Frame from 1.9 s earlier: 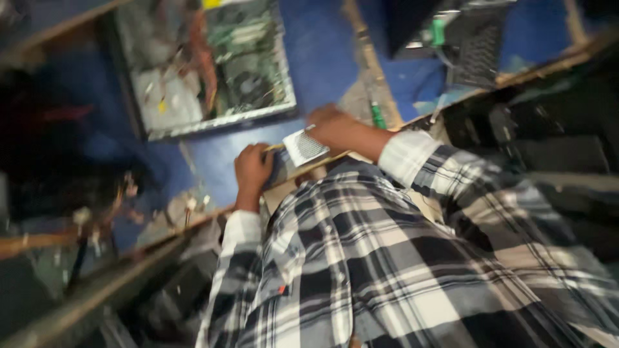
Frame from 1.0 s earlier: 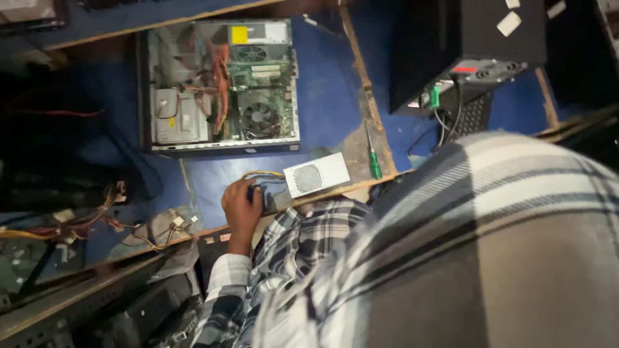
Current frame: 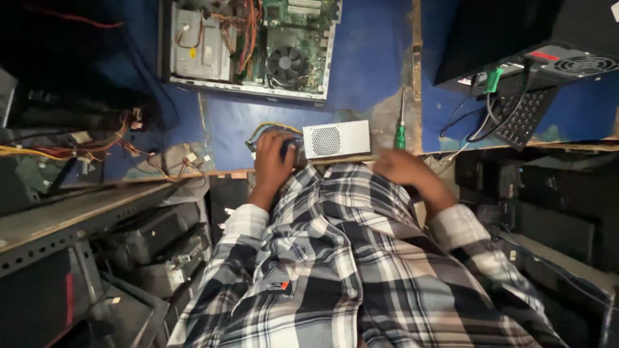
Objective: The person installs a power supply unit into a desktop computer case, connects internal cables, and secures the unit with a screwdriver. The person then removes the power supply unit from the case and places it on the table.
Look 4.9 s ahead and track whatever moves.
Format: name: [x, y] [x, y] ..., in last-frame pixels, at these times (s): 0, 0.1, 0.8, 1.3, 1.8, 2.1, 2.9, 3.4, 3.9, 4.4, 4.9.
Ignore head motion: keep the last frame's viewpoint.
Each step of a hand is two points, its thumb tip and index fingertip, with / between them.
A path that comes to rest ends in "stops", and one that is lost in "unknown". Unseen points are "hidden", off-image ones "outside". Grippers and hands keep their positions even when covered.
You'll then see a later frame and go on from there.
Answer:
green-handled screwdriver: [400, 130] [400, 130] [405, 131] [411, 126] [414, 137] [379, 130] [360, 122] [358, 124] [341, 128] [338, 128] [362, 123]
left hand: [292, 147]/[289, 136] [295, 148]/[292, 137] [309, 159]/[305, 147] [318, 160]/[312, 137] [320, 162]/[310, 128] [320, 166]/[311, 128] [320, 163]/[312, 129] stops
right hand: [367, 167]/[375, 163] [382, 180]/[388, 179] [400, 147]/[409, 145] [407, 130]/[416, 129] [410, 137]/[431, 126] [380, 132]/[396, 118] [359, 125]/[371, 111] [359, 127]/[367, 114] [354, 120]/[352, 131] [350, 128]/[356, 134] [370, 122]/[378, 118]

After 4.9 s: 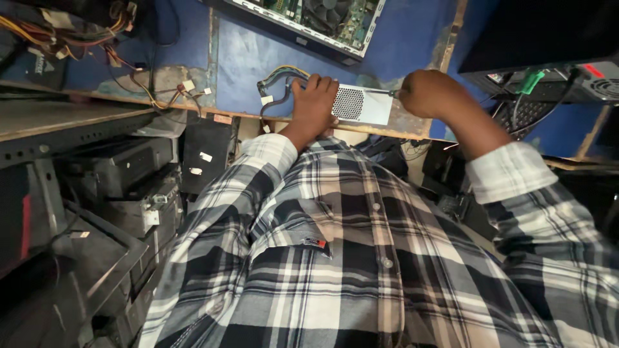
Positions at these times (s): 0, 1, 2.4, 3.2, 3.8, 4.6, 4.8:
green-handled screwdriver: [397, 94] [393, 90] [393, 90] [377, 87] [380, 91] [386, 85] [387, 89]
left hand: [333, 121]/[337, 83] [333, 119]/[336, 82] [333, 119]/[337, 83] [346, 110]/[353, 80] [375, 97]/[380, 89] [388, 102]/[390, 74] [389, 103]/[396, 77]
right hand: [401, 95]/[408, 93] [395, 98]/[407, 92] [396, 94]/[399, 94] [395, 93]/[380, 90] [383, 84]/[401, 88] [383, 98]/[398, 80] [398, 96]/[394, 83]

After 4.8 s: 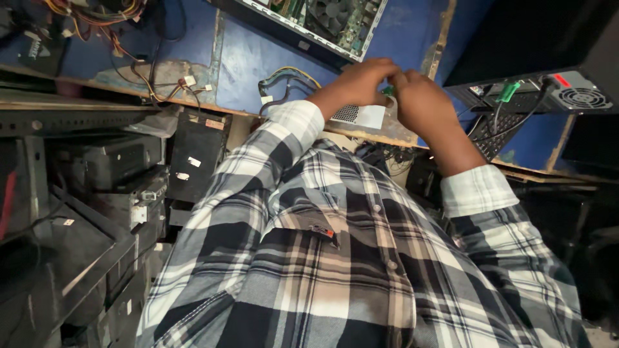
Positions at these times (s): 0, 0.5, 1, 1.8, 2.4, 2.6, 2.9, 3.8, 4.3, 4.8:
green-handled screwdriver: [389, 90] [388, 88] [396, 87] [393, 83] [387, 78] [389, 71] [389, 67] [343, 106] [340, 117] [367, 112]
left hand: [389, 104]/[396, 79] [388, 102]/[390, 82] [389, 100]/[394, 78] [386, 98]/[392, 81] [394, 93]/[396, 81] [403, 87]/[403, 75] [406, 84]/[403, 74] [355, 116]/[343, 112] [352, 126]/[346, 119] [378, 123]/[367, 120]
right hand: [400, 95]/[396, 83] [393, 90]/[408, 87] [395, 92]/[406, 83] [401, 93]/[402, 78] [409, 109]/[411, 88] [393, 112]/[400, 95] [386, 100]/[395, 83] [468, 99]/[470, 97] [494, 90]/[493, 97] [436, 117]/[443, 107]

